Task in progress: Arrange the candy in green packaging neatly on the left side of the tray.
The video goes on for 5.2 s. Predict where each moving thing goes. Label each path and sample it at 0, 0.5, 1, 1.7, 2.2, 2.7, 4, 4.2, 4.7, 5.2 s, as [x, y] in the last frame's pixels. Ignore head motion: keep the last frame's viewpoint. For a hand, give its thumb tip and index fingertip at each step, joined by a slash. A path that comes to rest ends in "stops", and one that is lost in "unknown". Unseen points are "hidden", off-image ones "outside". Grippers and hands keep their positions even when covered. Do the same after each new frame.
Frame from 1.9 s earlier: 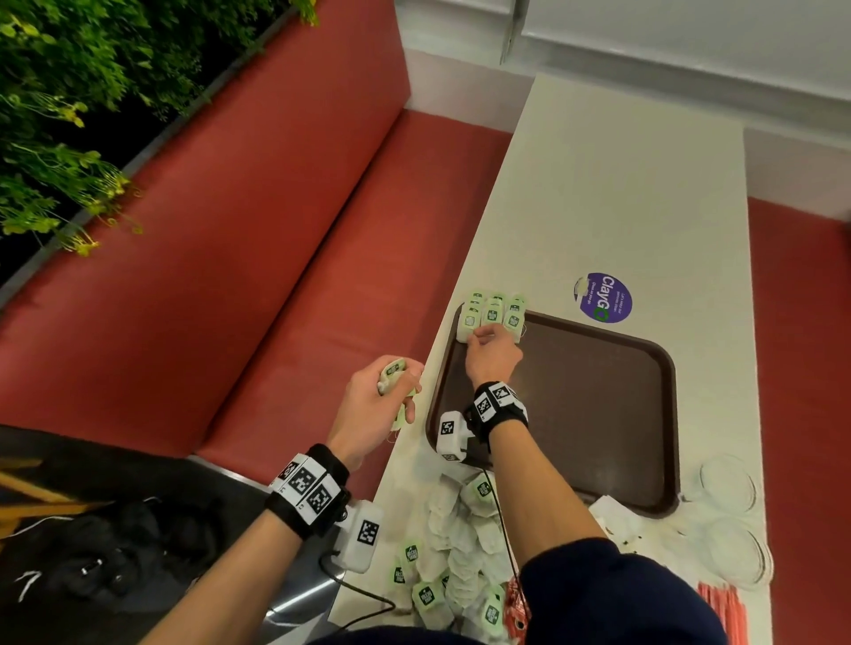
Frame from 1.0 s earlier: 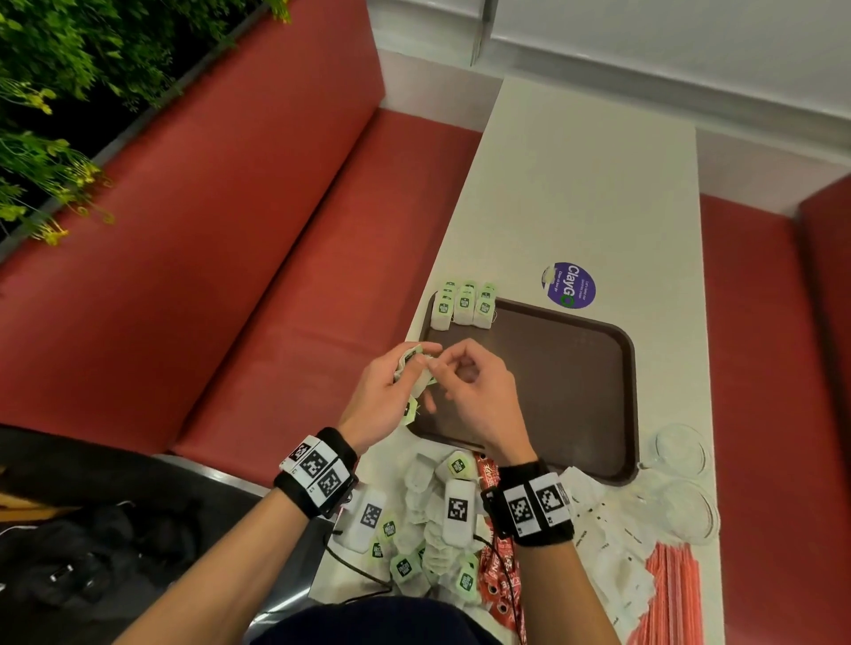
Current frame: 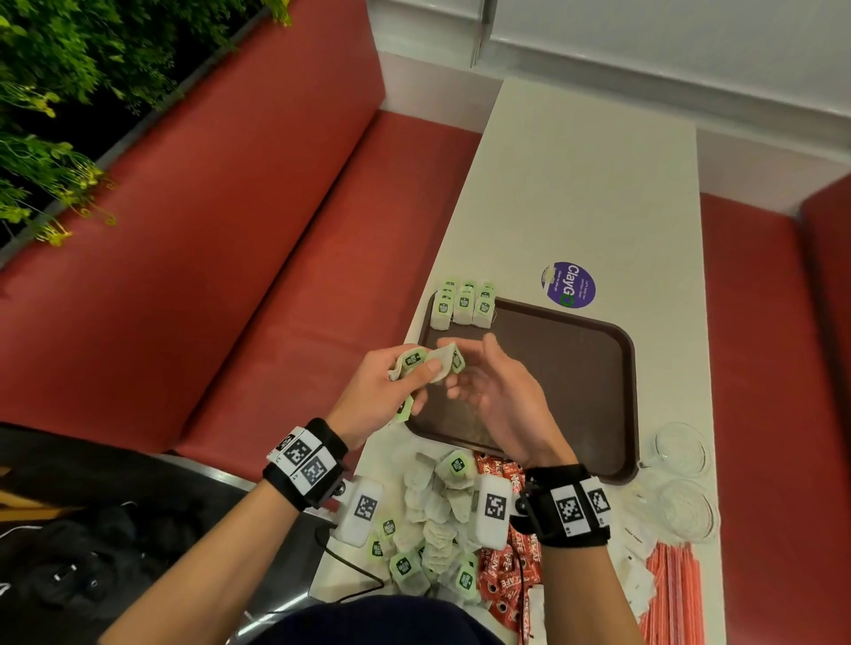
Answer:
bunch of green candy packets: [411, 364] [410, 364] [387, 360] [390, 359] [403, 355] [406, 364] [392, 374] [391, 365] hidden hidden
green and white candy packet: [445, 360] [448, 350] [478, 322] [478, 313] [485, 312] [485, 312] hidden hidden hidden hidden
green and white candy packet: hidden hidden hidden hidden [422, 360] [438, 356] [484, 321] stops
green and white candy packet: hidden hidden hidden hidden hidden hidden hidden hidden [419, 353] [451, 359]
left hand: [438, 361]/[440, 371] [441, 363]/[436, 368] [410, 347]/[418, 356] [394, 349]/[417, 351] [411, 356]/[424, 359] [428, 360]/[417, 358] [403, 340]/[401, 361] [390, 346]/[400, 362] [418, 346]/[418, 351] [445, 375]/[438, 356]
right hand: [482, 346]/[448, 347] [456, 347]/[465, 344] [476, 320]/[488, 315] [468, 305]/[483, 301] [425, 353]/[426, 356] [446, 351]/[454, 348] [491, 321]/[503, 319] [486, 321]/[498, 317] [475, 299]/[476, 309] [451, 356]/[456, 351]

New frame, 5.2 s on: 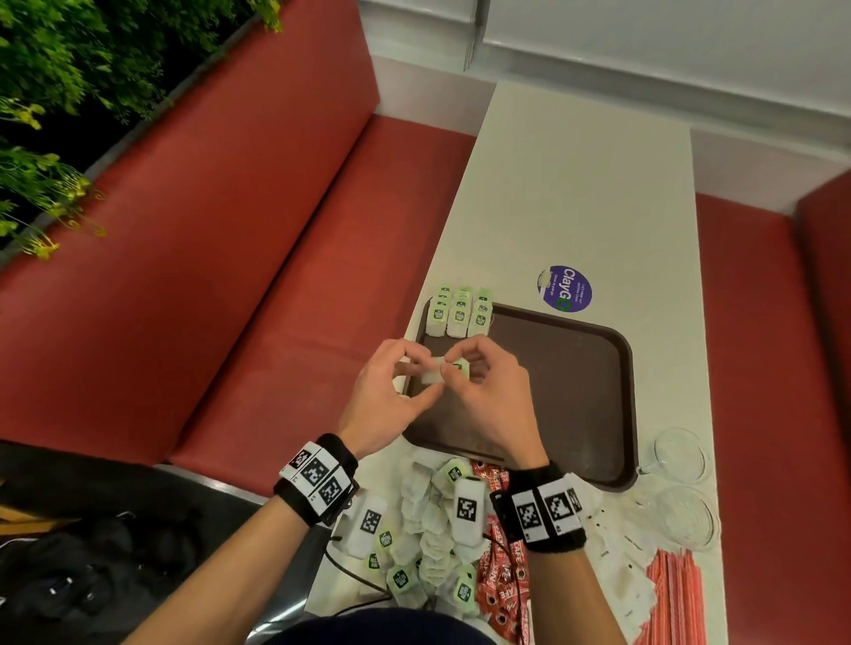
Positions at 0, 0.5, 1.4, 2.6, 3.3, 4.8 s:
green and white candy packet: [445, 370] [439, 361] [435, 328] stops
green and white candy packet: hidden hidden [400, 365] [458, 330] stops
left hand: [439, 385]/[432, 366] [421, 357]/[425, 363] [399, 368]/[402, 358] [433, 342]/[434, 319] [434, 342]/[438, 321] [398, 528]/[394, 516]
right hand: [445, 366]/[450, 361] [441, 365]/[446, 358] [443, 328]/[452, 322] [463, 337]/[467, 339] [468, 336]/[470, 330] [426, 509]/[416, 504]

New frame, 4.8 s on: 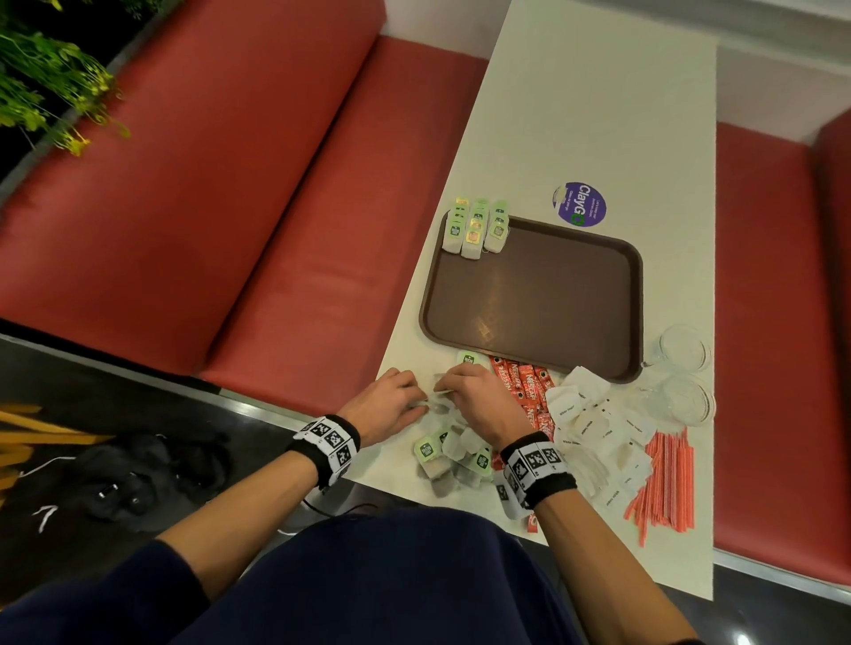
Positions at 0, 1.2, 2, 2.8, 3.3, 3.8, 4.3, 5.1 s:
handful of green candy packets: [432, 400] [478, 346] [472, 326] [437, 285] [433, 280] [427, 280] stops
green and white candy packet: hidden [499, 325] [500, 297] [498, 249] [494, 247] [492, 246] [494, 243] [493, 233]
left hand: [424, 408]/[419, 401] [472, 308]/[495, 332] [496, 302]/[482, 318] [439, 264]/[445, 271] [435, 259]/[440, 265] [429, 258]/[433, 264] [435, 262]/[439, 261] [439, 268]/[433, 261]
right hand: [448, 392]/[439, 389] [491, 325]/[497, 321] [513, 295]/[511, 296] [501, 246]/[508, 250] [498, 246]/[513, 238] [498, 235]/[507, 231] [512, 217]/[512, 211] [467, 269]/[469, 266]

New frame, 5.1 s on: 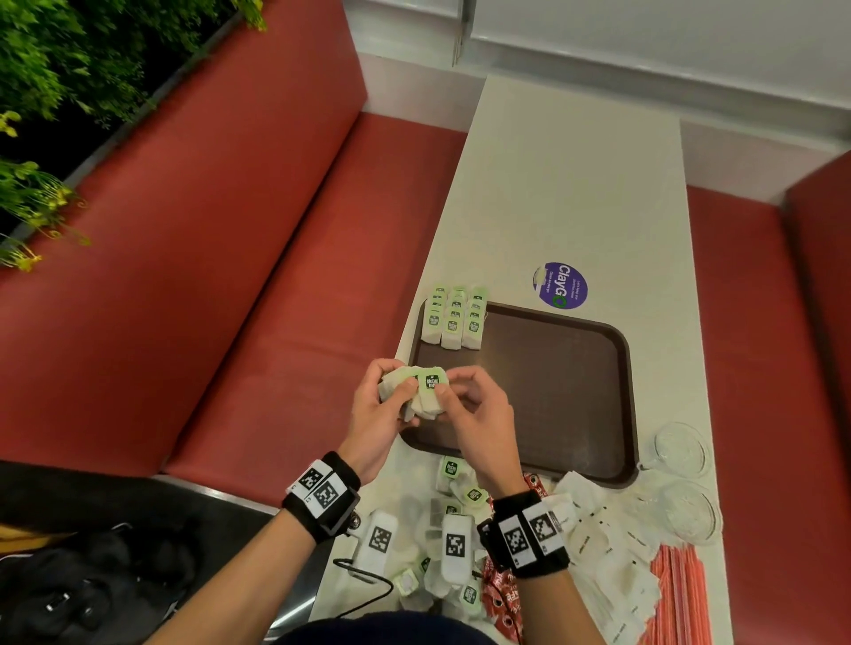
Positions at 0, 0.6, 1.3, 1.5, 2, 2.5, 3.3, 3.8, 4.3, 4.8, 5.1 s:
handful of green candy packets: [402, 388] [406, 382] [366, 368] [364, 368] [366, 368] [377, 370] [371, 377] [372, 382] [376, 383] stops
green and white candy packet: [431, 390] [439, 380] [432, 335] [429, 334] [429, 336] [428, 334] hidden hidden hidden hidden hidden
green and white candy packet: hidden hidden [386, 358] [383, 360] [386, 359] [401, 362] [427, 345] [426, 345] [425, 341] hidden hidden
green and white candy packet: hidden hidden hidden hidden hidden hidden hidden hidden [393, 373] [427, 360] [426, 359]
left hand: [413, 381]/[408, 373] [435, 386]/[425, 378] [388, 366]/[379, 362] [384, 367]/[374, 364] [388, 367]/[378, 362] [404, 365]/[392, 363] [394, 374]/[387, 367] [375, 371]/[383, 363] [387, 374]/[389, 363] [389, 379]/[388, 369] [384, 382]/[383, 374]
right hand: [442, 387]/[445, 383] [443, 381]/[452, 375] [441, 335]/[448, 336] [439, 333]/[445, 336] [437, 335]/[436, 332] [414, 364]/[412, 365] [436, 345]/[439, 347] [433, 345]/[436, 350] [413, 354]/[410, 363] [438, 353]/[441, 353] [431, 355]/[438, 349]

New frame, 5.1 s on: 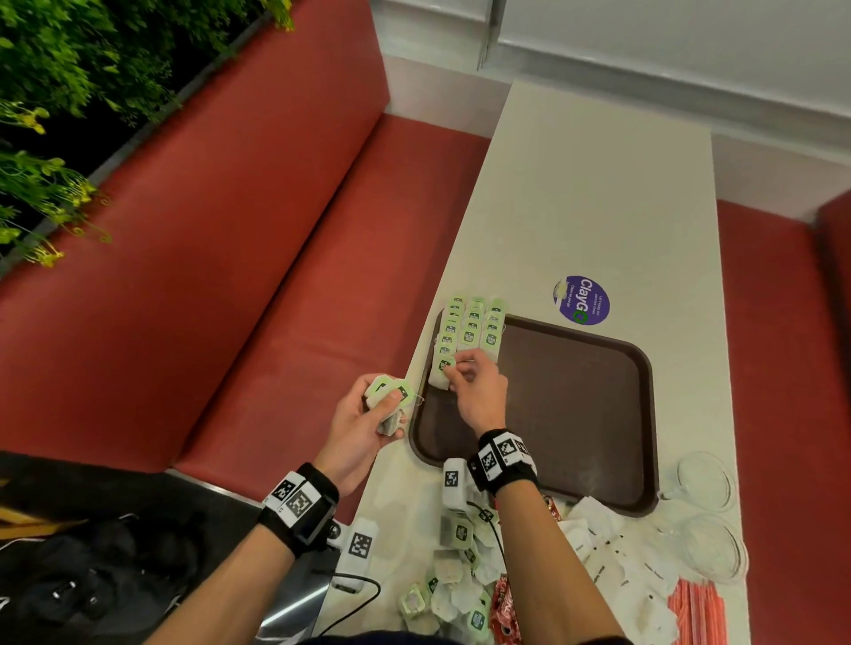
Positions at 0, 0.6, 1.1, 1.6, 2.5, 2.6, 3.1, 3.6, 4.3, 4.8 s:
handful of green candy packets: [388, 402] [382, 400] [389, 400] [389, 409] [386, 406] [386, 406] [394, 407] [417, 426] [406, 417] [399, 418]
green and white candy packet: hidden hidden [412, 390] [454, 371] [465, 355] stops
green and white candy packet: hidden hidden hidden hidden hidden hidden hidden [432, 389] [489, 357] [488, 355]
left hand: [399, 395]/[398, 386] [396, 393]/[389, 388] [409, 394]/[398, 387] [401, 402]/[404, 391] [388, 398]/[397, 391] [388, 398]/[395, 390] [402, 397]/[404, 392] [432, 407]/[429, 398] [410, 406]/[414, 392] [406, 407]/[408, 399]
right hand: [446, 367]/[453, 362] [446, 359]/[461, 354] [418, 391]/[416, 394] [462, 367]/[467, 365] [472, 344]/[478, 347] [473, 343]/[478, 347] [471, 336]/[472, 346] [449, 384]/[450, 387] [497, 353]/[500, 356] [494, 351]/[506, 349]

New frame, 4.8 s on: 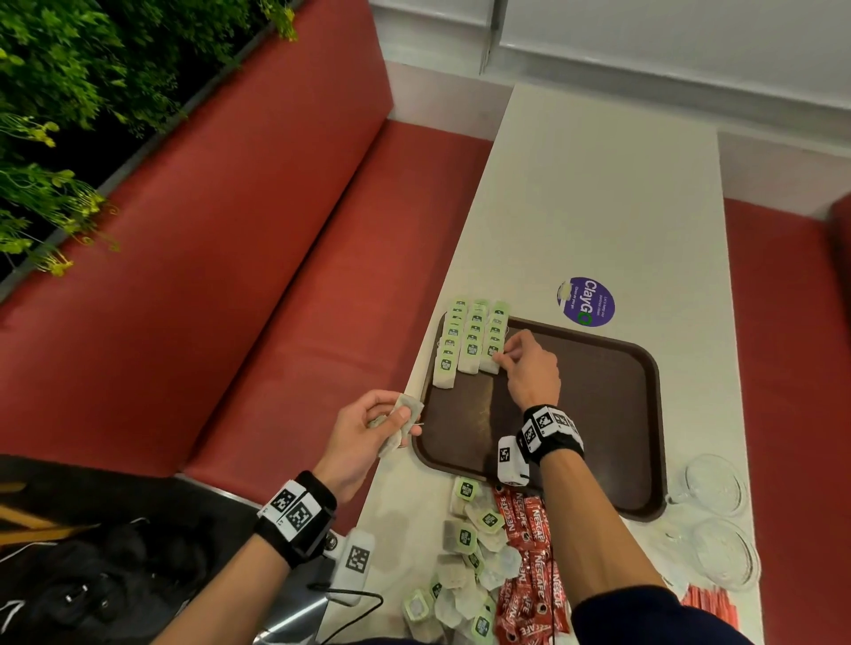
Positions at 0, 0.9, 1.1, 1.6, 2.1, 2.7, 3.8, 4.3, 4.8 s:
handful of green candy packets: [400, 422] [408, 414] [411, 411] [406, 427] [417, 390] [400, 417] [395, 416] [399, 392] [413, 420]
green and white candy packet: hidden hidden hidden [464, 392] [457, 392] [476, 363] [469, 364] stops
green and white candy packet: hidden hidden hidden hidden hidden hidden hidden [420, 400] [468, 401]
left hand: [407, 410]/[409, 402] [415, 401]/[415, 396] [417, 397]/[417, 393] [418, 390]/[428, 405] [455, 388]/[455, 386] [398, 423]/[407, 388] [397, 419]/[393, 387] [417, 395]/[408, 373] [435, 413]/[427, 414]
right hand: [497, 354]/[509, 352] [470, 372]/[481, 361] [470, 349]/[480, 349] [473, 406]/[469, 391] [461, 415]/[461, 405] [485, 366]/[487, 360] [473, 366]/[472, 362] [423, 399]/[429, 405] [490, 387]/[476, 393]

